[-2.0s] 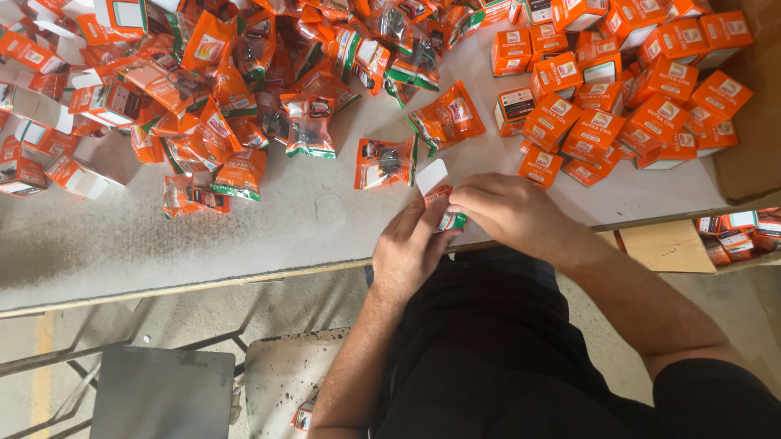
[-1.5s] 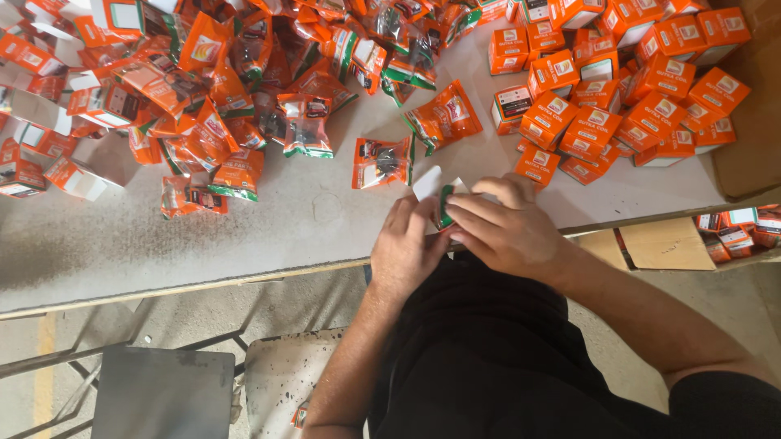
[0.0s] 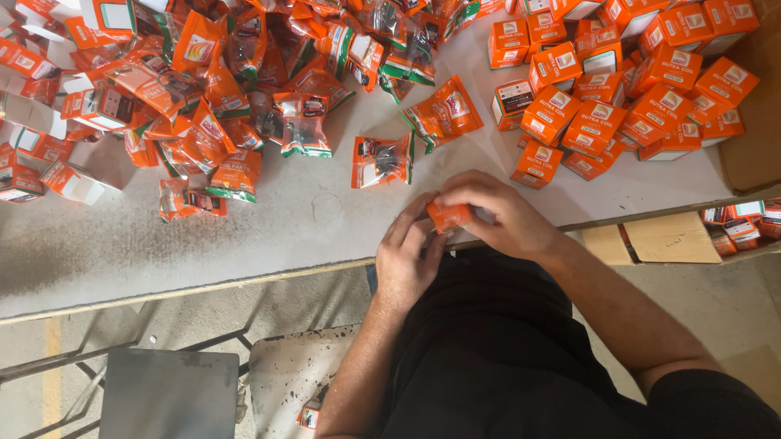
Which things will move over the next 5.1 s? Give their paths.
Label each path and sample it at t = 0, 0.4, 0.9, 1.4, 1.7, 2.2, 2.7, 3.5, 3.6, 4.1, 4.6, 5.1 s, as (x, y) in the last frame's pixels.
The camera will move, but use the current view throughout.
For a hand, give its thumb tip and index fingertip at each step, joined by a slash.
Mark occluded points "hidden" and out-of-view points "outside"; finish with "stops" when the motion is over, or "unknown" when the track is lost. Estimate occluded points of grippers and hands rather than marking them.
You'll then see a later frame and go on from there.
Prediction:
small orange carton: (449, 216) (445, 214) (442, 211) (648, 41) stops
small orange carton: hidden hidden outside outside outside outside (268, 59) (426, 195) stops
orange and green plastic packet: (382, 161) (382, 161) (382, 161) (430, 182) (469, 173) (451, 197) (456, 197) (466, 198) (467, 196) (436, 187) (433, 205) (433, 205)
left hand: (445, 235)/(434, 221) (447, 233)/(418, 213) (428, 244)/(430, 226) (417, 198)/(422, 170) (299, 84)/(283, 61) outside (257, 37)/(257, 11) (435, 219)/(414, 181) (443, 220)/(416, 177) (437, 226)/(421, 183) (446, 223)/(421, 177) (434, 222)/(417, 181)
right hand: (460, 221)/(444, 205) (449, 229)/(442, 207) (451, 236)/(444, 221) (517, 157)/(523, 149) (409, 229)/(408, 176) (456, 225)/(431, 195) (450, 229)/(436, 207) (445, 218)/(463, 169) (460, 226)/(462, 186) (445, 221)/(430, 198) (439, 209)/(432, 189) (437, 219)/(437, 192)

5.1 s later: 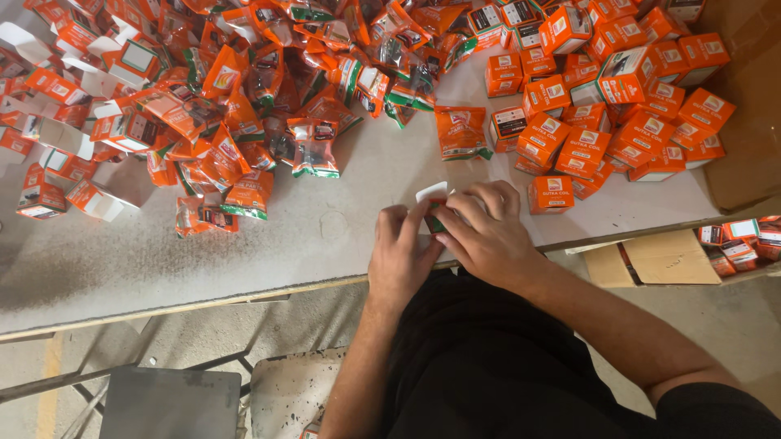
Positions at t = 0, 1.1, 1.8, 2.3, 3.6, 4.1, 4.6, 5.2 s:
small orange carton: (433, 213) (443, 228) (443, 229) (706, 64) stops
small orange carton: outside outside outside outside outside (429, 226) (428, 204) (429, 214)
orange and green plastic packet: (314, 148) (314, 148) (314, 148) (313, 131) (429, 208) (442, 215) (457, 222) (437, 218)
left hand: (437, 241)/(421, 201) (442, 249)/(419, 218) (424, 265)/(438, 242) (357, 176)/(335, 139) outside (409, 245)/(407, 230) (434, 229)/(415, 196) (437, 238)/(428, 202)
right hand: (440, 237)/(440, 212) (451, 250)/(441, 223) (457, 253)/(443, 238) (688, 103)/(705, 76) (428, 225)/(419, 213) (449, 214)/(452, 204) (458, 241)/(462, 203) (443, 228)/(435, 203)

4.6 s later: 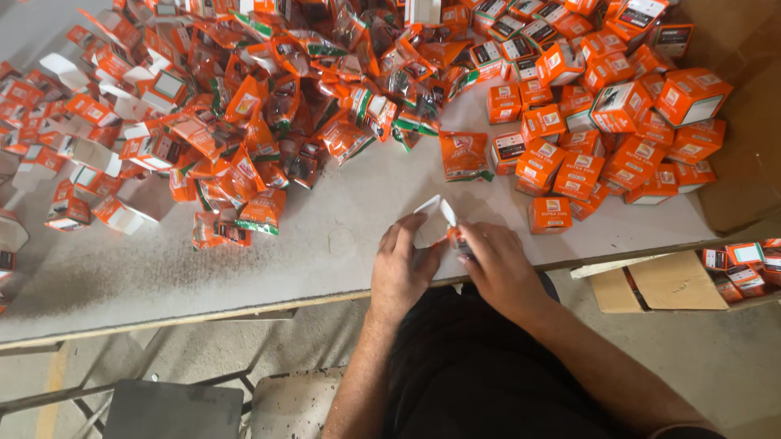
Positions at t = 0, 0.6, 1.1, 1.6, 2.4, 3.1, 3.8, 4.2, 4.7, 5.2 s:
small orange carton: (433, 224) (434, 234) (439, 224) (448, 227) (449, 242) (550, 206) (670, 122) stops
small orange carton: (422, 10) hidden hidden hidden hidden hidden (422, 13) (401, 105) (437, 242) (443, 250)
orange and green plastic packet: (460, 241) (442, 236) (444, 241) (452, 235) hidden hidden hidden hidden hidden hidden
orange and green plastic packet: (465, 156) (465, 156) (465, 156) (465, 156) (465, 156) (465, 156) (444, 161) (434, 249) (466, 257) (474, 240)
left hand: (439, 249)/(421, 216) (442, 258)/(433, 222) (448, 258)/(437, 227) (445, 254)/(441, 232) (449, 259)/(425, 239) (434, 255)/(426, 234) (418, 37)/(419, 15) (414, 113)/(390, 110) (445, 254)/(430, 232) (443, 271)/(416, 254)
right hand: (462, 261)/(466, 224) (447, 248)/(440, 223) (449, 239)/(445, 215) (456, 246)/(452, 210) (454, 251)/(447, 233) (561, 228)/(561, 213) (418, 206)/(428, 162) (428, 256)/(435, 237) (452, 259)/(460, 248) (458, 239)/(463, 228)

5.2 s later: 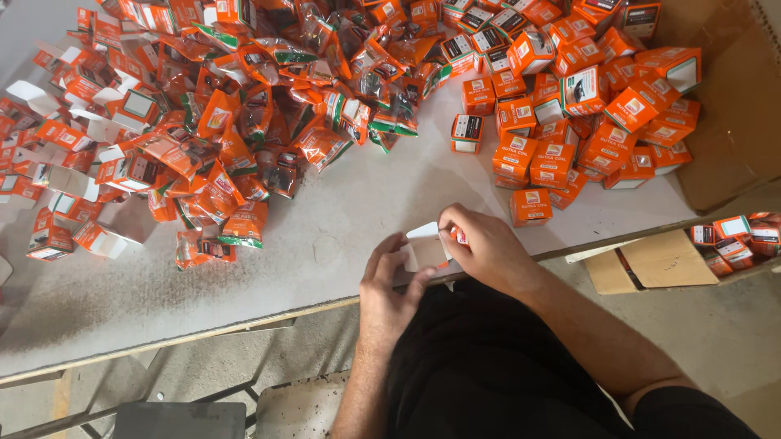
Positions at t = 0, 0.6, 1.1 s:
small orange carton: (426, 249) (427, 232) (426, 227)
orange and green plastic packet: (459, 235) (480, 246) (442, 234)
left hand: (431, 269)/(402, 254) (439, 254)/(411, 220) (442, 254)/(421, 216)
right hand: (443, 236)/(446, 224) (458, 261)/(472, 226) (456, 250)/(439, 228)

